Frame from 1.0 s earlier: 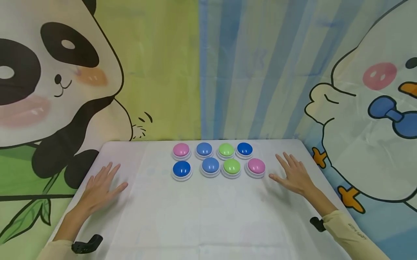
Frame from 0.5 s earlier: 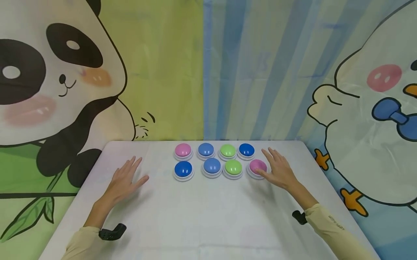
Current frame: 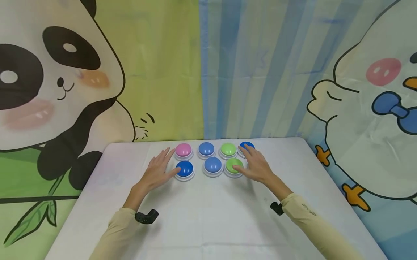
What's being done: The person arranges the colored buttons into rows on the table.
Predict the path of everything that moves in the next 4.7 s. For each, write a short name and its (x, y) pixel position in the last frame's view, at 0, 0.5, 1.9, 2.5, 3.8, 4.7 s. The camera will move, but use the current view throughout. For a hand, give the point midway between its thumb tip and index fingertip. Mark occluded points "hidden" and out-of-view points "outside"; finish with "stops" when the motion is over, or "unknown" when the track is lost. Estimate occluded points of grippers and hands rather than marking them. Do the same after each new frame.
light blue push button: (213, 166) (213, 166) (213, 167) (207, 169) (184, 193) (183, 196)
left hand: (175, 159) (201, 162) (214, 168) (206, 171) (183, 194) (182, 197)
right hand: (235, 157) (214, 161) (212, 168) (206, 172) (183, 194) (182, 199)

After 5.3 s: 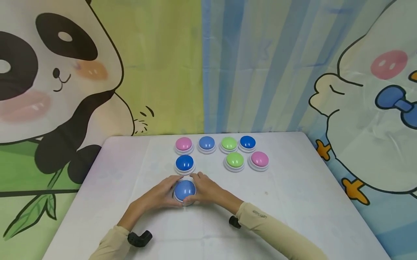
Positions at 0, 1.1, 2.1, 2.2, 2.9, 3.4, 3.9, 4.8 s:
pink push button: (184, 145) (182, 145) (182, 146) (182, 145) (180, 141) (185, 142) (206, 149) (221, 165)
left hand: (181, 190) (181, 142) (183, 146) (183, 145) (180, 141) (184, 142) (206, 149) (221, 166)
right hand: (185, 188) (183, 146) (183, 145) (183, 145) (180, 142) (186, 143) (206, 151) (221, 168)

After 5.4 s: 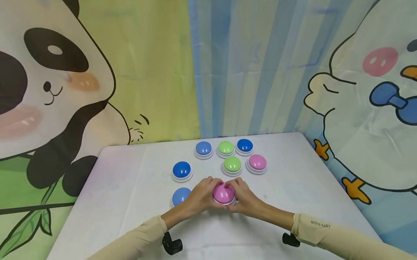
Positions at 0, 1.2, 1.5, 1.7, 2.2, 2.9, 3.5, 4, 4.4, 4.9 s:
green push button: (232, 165) (232, 165) (232, 165) (232, 165) (232, 165) (231, 165) (233, 168) (246, 171) (257, 173) (265, 181)
left hand: (224, 196) (226, 201) (225, 200) (225, 201) (227, 188) (231, 166) (232, 170) (244, 173) (255, 175) (262, 183)
right hand: (224, 199) (223, 204) (224, 204) (224, 205) (231, 190) (230, 167) (232, 171) (245, 174) (256, 177) (264, 184)

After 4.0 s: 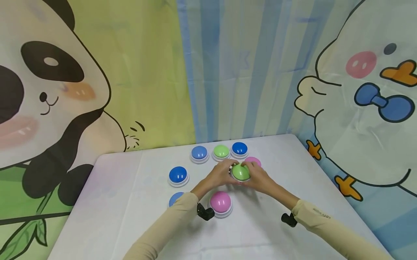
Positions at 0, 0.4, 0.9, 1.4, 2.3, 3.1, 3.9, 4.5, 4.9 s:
green push button: (240, 173) (251, 174) (259, 181) (267, 198) (270, 201) stops
left hand: (238, 174) (249, 176) (257, 183) (264, 204) (268, 205) (267, 205) (255, 193) (231, 149) (234, 148)
right hand: (239, 176) (250, 178) (258, 185) (266, 199) (268, 202) (270, 203) (270, 187) (249, 154) (240, 150)

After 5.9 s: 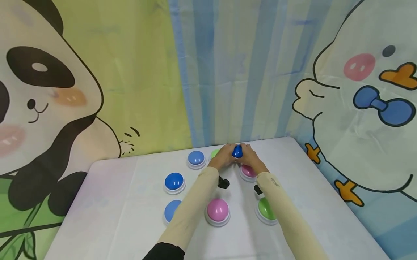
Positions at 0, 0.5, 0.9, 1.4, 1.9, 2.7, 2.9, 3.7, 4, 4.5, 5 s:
dark blue push button: (238, 152) (240, 147) (243, 152) (254, 165) (265, 179) (293, 180) (295, 187) (301, 200) (301, 200) (298, 200) (295, 200)
left hand: (237, 152) (238, 148) (241, 153) (252, 167) (264, 181) (292, 182) (295, 190) (301, 202) (300, 203) (293, 198) (227, 147)
right hand: (237, 152) (239, 148) (242, 154) (254, 167) (266, 182) (293, 182) (294, 190) (298, 201) (297, 201) (299, 205) (280, 179)

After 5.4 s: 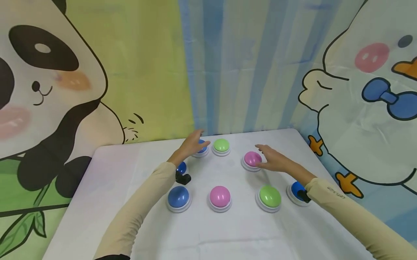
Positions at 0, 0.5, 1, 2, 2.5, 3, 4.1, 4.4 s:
green push button: (222, 147) (222, 147) (222, 147) (215, 147) (201, 172) (192, 196) (175, 235) (175, 236)
left hand: (205, 136) (214, 141) (221, 148) (215, 149) (200, 176) (191, 199) (174, 239) (175, 241)
right hand: (255, 156) (225, 145) (221, 148) (215, 150) (201, 177) (190, 201) (176, 238) (176, 241)

